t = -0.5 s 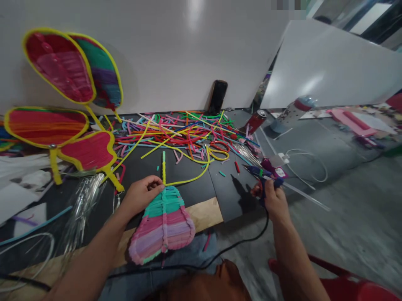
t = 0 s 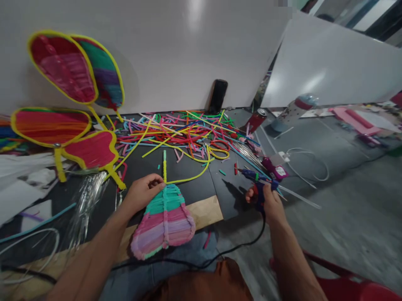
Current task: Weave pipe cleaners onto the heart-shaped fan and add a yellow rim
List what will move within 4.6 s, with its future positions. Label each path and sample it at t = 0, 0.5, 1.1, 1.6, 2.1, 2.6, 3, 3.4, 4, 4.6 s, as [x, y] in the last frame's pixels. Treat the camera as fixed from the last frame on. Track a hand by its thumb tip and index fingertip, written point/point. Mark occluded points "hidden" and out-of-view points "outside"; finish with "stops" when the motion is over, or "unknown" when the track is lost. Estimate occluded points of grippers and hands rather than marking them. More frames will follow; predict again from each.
blue hot glue gun: [259, 178] [226, 176] [187, 173] [187, 174] [186, 177] [189, 178] [188, 178] [211, 166] [225, 171] [225, 171]
long yellow pipe cleaner: [197, 176] [197, 176] [197, 176] [197, 176] [197, 176] [197, 176] [197, 176] [197, 176] [197, 176] [205, 177]
left hand: [166, 184]/[163, 185] [162, 190]/[165, 186] [162, 189]/[164, 191] [162, 190]/[165, 193] [162, 191]/[161, 196] [161, 191]/[161, 196] [161, 191]/[161, 195] [161, 188]/[163, 191] [165, 187]/[167, 189] [165, 194]/[162, 191]

